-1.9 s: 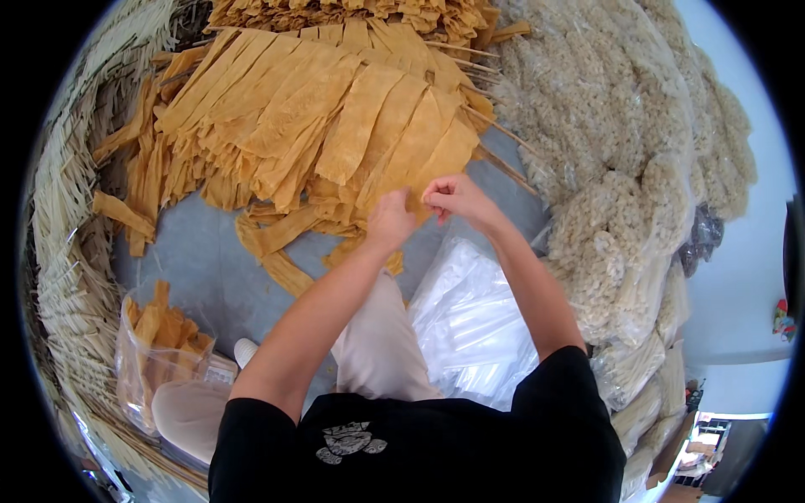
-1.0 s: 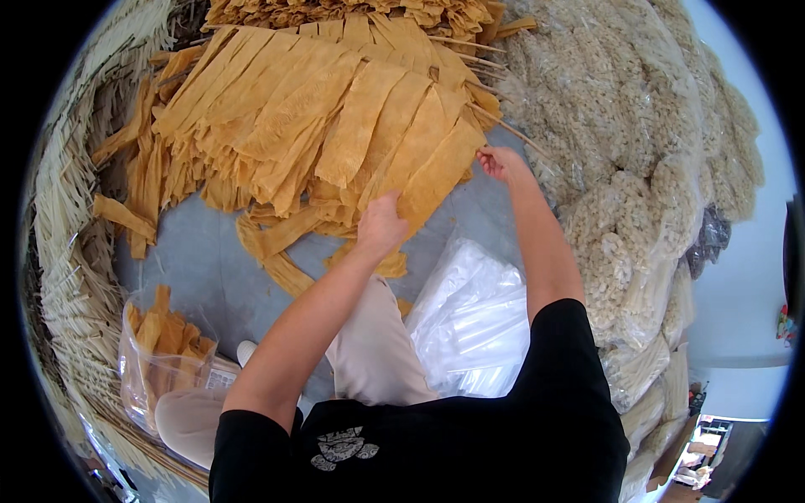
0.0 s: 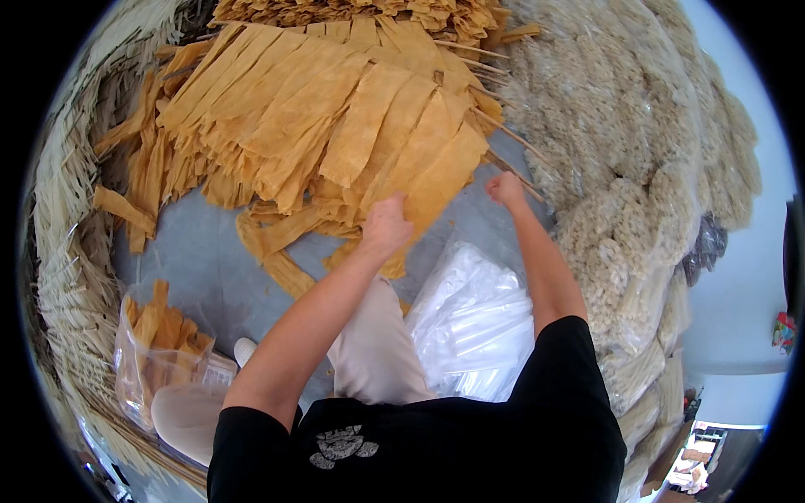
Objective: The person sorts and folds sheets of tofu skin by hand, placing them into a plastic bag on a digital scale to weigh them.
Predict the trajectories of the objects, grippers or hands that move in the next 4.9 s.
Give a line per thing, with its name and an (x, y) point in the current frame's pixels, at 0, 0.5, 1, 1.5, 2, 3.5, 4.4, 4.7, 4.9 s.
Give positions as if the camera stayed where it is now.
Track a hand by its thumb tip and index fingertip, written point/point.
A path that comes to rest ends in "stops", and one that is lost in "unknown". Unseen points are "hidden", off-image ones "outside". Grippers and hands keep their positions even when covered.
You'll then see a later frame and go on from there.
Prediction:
bunch of tofu skin sheets: (346, 119) (340, 124) (341, 122) (329, 129) (327, 129) (325, 123) stops
left hand: (404, 221)/(405, 200) (411, 230)/(406, 221) (308, 260)/(307, 245) (342, 223)/(342, 216) (338, 223)/(335, 214) (323, 217)/(320, 195) (324, 223)/(323, 193) (325, 223)/(324, 193) (319, 227)/(315, 201)
right hand: (491, 185)/(493, 186) (428, 231)/(429, 229) (340, 216)/(341, 213) (355, 225)/(353, 225) (345, 222)/(343, 217) (342, 219)/(340, 216) (340, 217)/(343, 211) (345, 216)/(349, 216) (358, 214)/(360, 218)

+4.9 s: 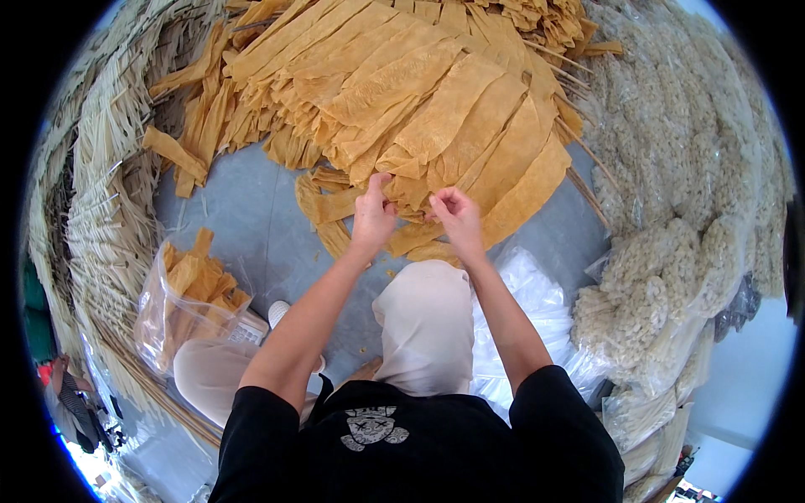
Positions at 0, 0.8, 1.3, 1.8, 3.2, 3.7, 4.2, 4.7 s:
bamboo pole: (498, 68) (498, 68) (474, 59) (460, 74) (486, 79) (363, 71) (259, 87) (233, 101)
bamboo pole: hidden hidden hidden hidden hidden hidden (496, 130) (472, 87)
bunch of tofu skin sheets: (415, 98) (422, 101) (405, 104) (394, 120) (429, 185) (376, 219) (318, 259) (312, 269)
bunch of tofu skin sheets: hidden hidden hidden hidden (312, 68) (312, 68) (312, 68) (418, 127)
left hand: (388, 205)/(390, 178) (279, 276)/(279, 228) (186, 336)/(184, 322) (191, 325)/(190, 311) (196, 320)/(179, 292) (278, 39)/outside outside (146, 25)/(173, 27)
right hand: (433, 201)/(434, 205) (581, 176)/(590, 159) (572, 152)/(579, 150) (572, 234)/(581, 249) unknown

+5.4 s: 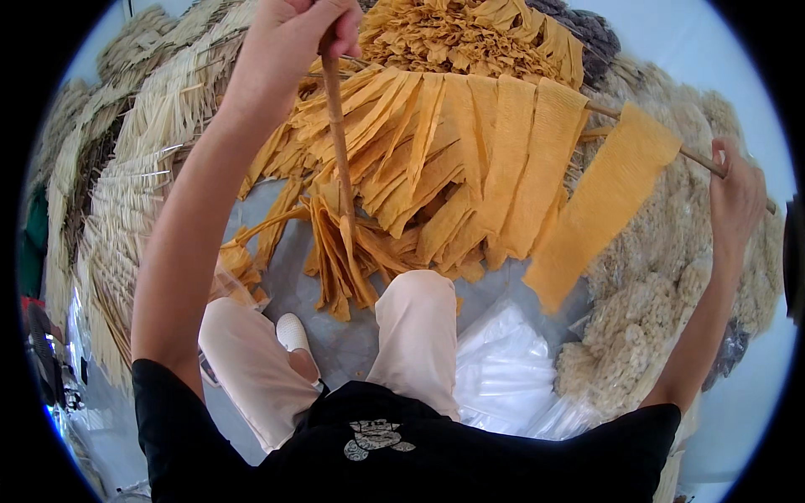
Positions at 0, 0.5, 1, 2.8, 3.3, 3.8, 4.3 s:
bamboo pole: (337, 132) (383, 93) (282, 85) hidden hidden hidden (74, 254)
bamboo pole: (553, 91) (489, 13) outside hidden hidden hidden (77, 248)
bunch of tofu skin sheets: (497, 163) (420, 127) (339, 99) (332, 199) (329, 196) (307, 218) (308, 241)

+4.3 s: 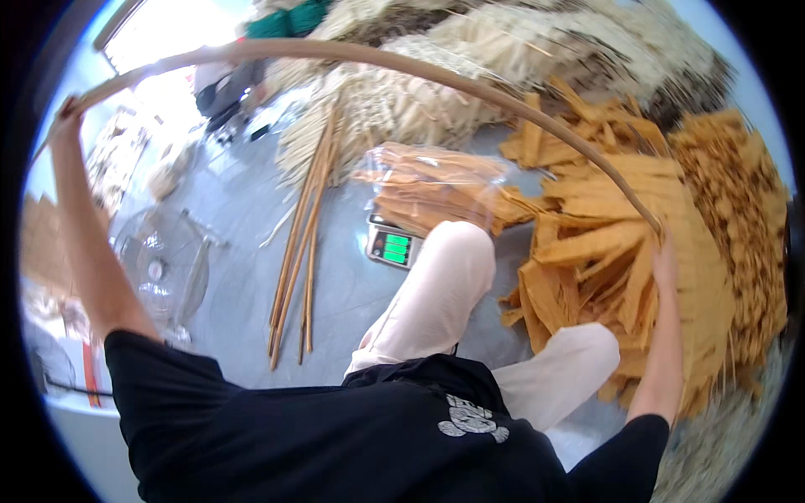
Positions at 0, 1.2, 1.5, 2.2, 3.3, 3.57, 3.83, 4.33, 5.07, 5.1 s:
bamboo pole: (365, 54) (247, 127) (298, 173) (375, 211) (462, 272) (478, 261) (491, 217) (303, 205) hidden hidden
bamboo pole: (365, 54) (247, 127) (297, 171) (402, 163) (483, 268) (491, 256) (497, 212) (311, 203) hidden hidden
bunch of tofu skin sheets: (604, 258) (502, 260) stops
right hand: (656, 244)/(667, 226) (604, 216)/(614, 193) (547, 198)/(546, 156) (542, 218)/(543, 213) (569, 249)/(576, 232) (579, 233)/(587, 215) (593, 163)/(590, 140) (628, 235)/(626, 228) (652, 319)/(655, 312) (654, 327)/(657, 320)

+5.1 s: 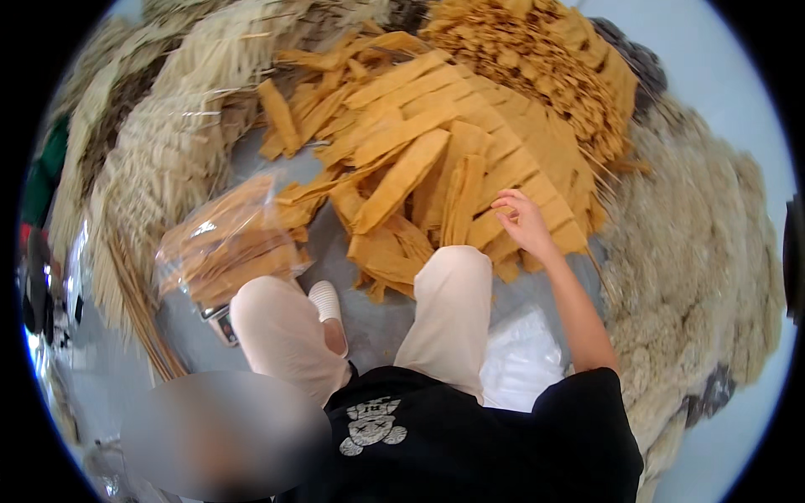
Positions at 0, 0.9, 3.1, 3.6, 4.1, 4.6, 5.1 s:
bamboo pole: (513, 132) (527, 161) outside (156, 231) (150, 300) (73, 347) (160, 375)
bunch of tofu skin sheets: (497, 141) (502, 172) (367, 146) (373, 167) (393, 151) (426, 155) (446, 155)
folded tofu skin sheets: hidden hidden hidden hidden hidden (470, 130) (500, 123)
left hand: (193, 417)/(182, 419) (218, 352)/(190, 329) unknown
right hand: (499, 215)/(497, 207) (577, 266)/(584, 264) (335, 54)/outside (372, 146)/(397, 104) (432, 126)/(429, 92) (493, 122)/(504, 114) (517, 120)/(533, 112)

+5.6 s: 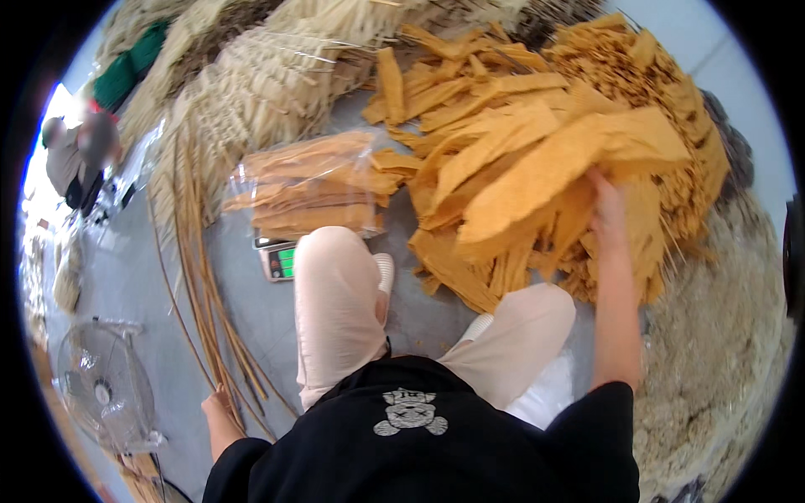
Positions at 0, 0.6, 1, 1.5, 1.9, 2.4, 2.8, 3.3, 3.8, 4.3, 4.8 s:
bamboo pole: (170, 289) (159, 337) stops
bunch of tofu skin sheets: (528, 170) (511, 180) stops
folded tofu skin sheets: (572, 163) (457, 226) (469, 251) (452, 253) (454, 240) (425, 221) (402, 221) (342, 177) (319, 182) hidden hidden
clear plastic bag of tofu skin: (308, 185) (308, 185) (308, 185) (308, 185) (308, 185) (308, 180) (304, 172) (299, 169) (305, 172) (321, 166) (318, 168)
single tofu skin sheet: hidden hidden hidden hidden hidden hidden hidden hidden (413, 152) (407, 164) (436, 118)
left hand: (220, 398)/(215, 389) (432, 231)/(434, 198) (416, 186)/(446, 200) (459, 226)/(455, 220) (472, 224)/(462, 212) (375, 159)/(364, 145) (372, 160)/(368, 158) (386, 163)/(383, 163) (363, 159)/(355, 159) (366, 157)/(358, 158) (360, 140)/(353, 145)
right hand: (593, 169)/(598, 156) (489, 194)/(483, 177) (524, 206)/(507, 203) (473, 218)/(465, 207) (466, 271)/(463, 250) (431, 248)/(434, 222) (396, 215)/(383, 197) (364, 186)/(357, 164) (369, 190)/(367, 175) (409, 171)/(405, 155) (447, 130)/(452, 126)

